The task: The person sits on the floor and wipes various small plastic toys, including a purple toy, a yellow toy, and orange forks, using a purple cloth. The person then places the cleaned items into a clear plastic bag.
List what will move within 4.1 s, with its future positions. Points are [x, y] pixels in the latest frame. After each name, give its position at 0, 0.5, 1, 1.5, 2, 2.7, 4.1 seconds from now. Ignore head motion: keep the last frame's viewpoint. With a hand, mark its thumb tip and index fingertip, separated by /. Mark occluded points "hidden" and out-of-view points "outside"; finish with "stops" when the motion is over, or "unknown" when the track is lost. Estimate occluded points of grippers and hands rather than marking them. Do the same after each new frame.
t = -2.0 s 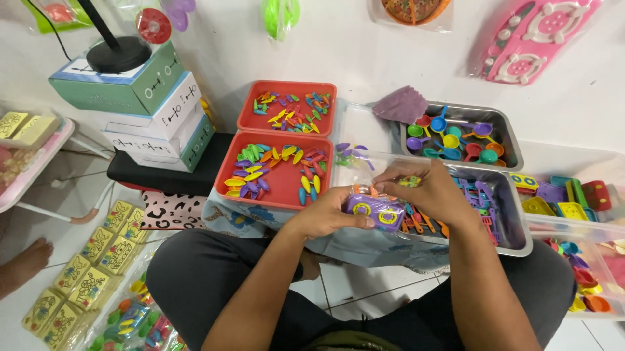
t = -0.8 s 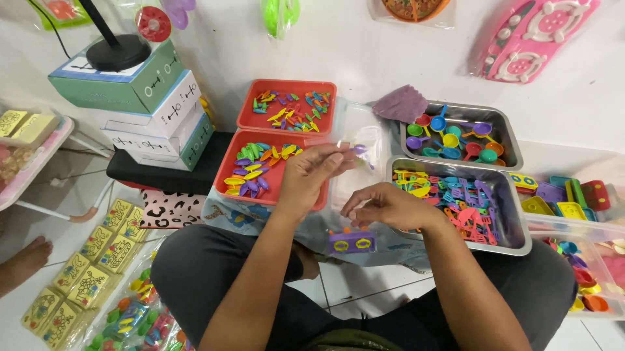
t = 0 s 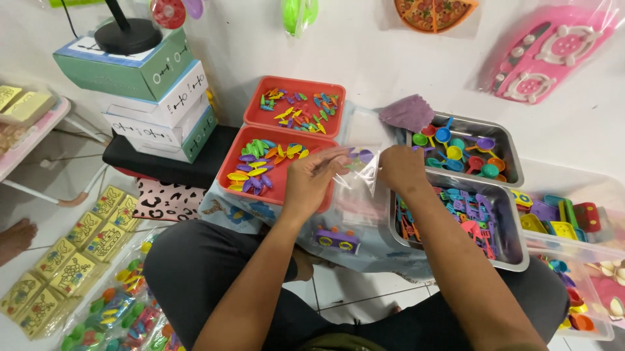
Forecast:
clear plastic bag: [350, 197] [338, 197] [332, 199] [330, 202] [362, 209] [372, 222] [369, 215]
purple toy stove: [337, 239] [325, 239] [318, 239] [317, 239] [353, 243] [363, 246] [364, 243]
pair of small purple toy vegetables: hidden hidden hidden [405, 167] [404, 174] [410, 182] [378, 183]
left hand: [349, 160]/[351, 152] [339, 158]/[344, 149] [337, 161]/[342, 152] [348, 174]/[356, 164] [377, 192]/[381, 175] [388, 210]/[392, 200] [377, 216]/[387, 208]
right hand: [385, 168]/[384, 168] [360, 163]/[366, 154] [347, 152]/[344, 144] [388, 182]/[398, 157] [395, 187]/[402, 175] [400, 189]/[407, 180] [392, 185]/[389, 168]

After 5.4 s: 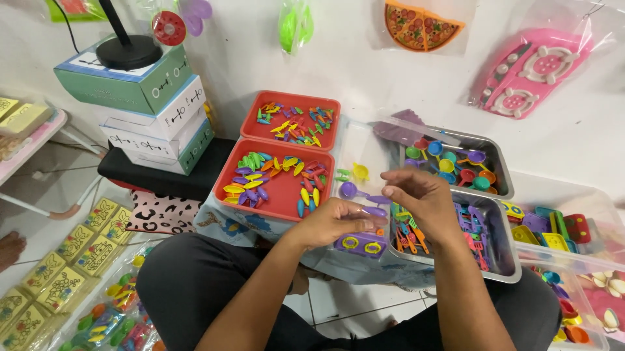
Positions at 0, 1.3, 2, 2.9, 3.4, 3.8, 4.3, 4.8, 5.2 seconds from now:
clear plastic bag: [369, 213] [375, 202] [384, 202] [381, 195] [381, 194] [378, 185] [360, 206] [347, 209] [344, 208]
purple toy stove: [361, 244] [368, 236] [374, 220] [374, 212] [375, 210] [371, 204] [356, 247] [341, 252] [333, 250]
pair of small purple toy vegetables: [377, 206] [364, 211] [378, 205] [362, 196] [363, 195] hidden hidden hidden hidden
left hand: [372, 227]/[381, 221] [368, 238]/[374, 203] [371, 234]/[377, 218] [369, 226]/[375, 213] [374, 229]/[377, 209] [376, 215]/[370, 194] [346, 173]/[355, 162] [346, 179]/[358, 174] [341, 177]/[349, 163]
right hand: [384, 191]/[385, 176] [383, 208]/[379, 205] [390, 202]/[386, 198] [381, 200]/[376, 191] [379, 194]/[375, 187] [385, 188]/[378, 182] [359, 229]/[355, 230] [359, 220]/[353, 210] [371, 167]/[369, 162]

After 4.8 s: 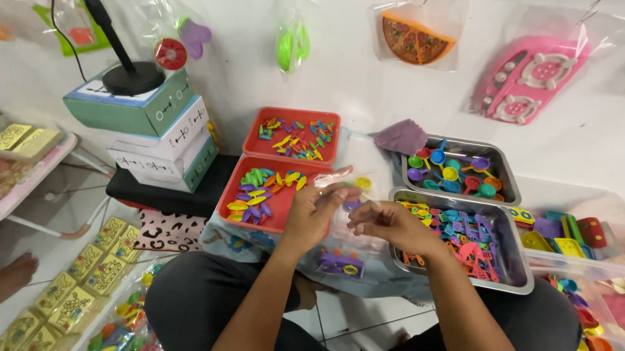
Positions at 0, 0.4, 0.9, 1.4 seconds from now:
purple toy stove: [341, 265] [332, 264] [327, 268] [334, 265]
left hand: [343, 192]/[355, 187] [339, 190]/[346, 176] [341, 194]/[351, 183] [356, 209]/[361, 191]
right hand: [359, 231]/[353, 222] [370, 176]/[368, 172] [347, 179]/[343, 170] [410, 196]/[423, 173]

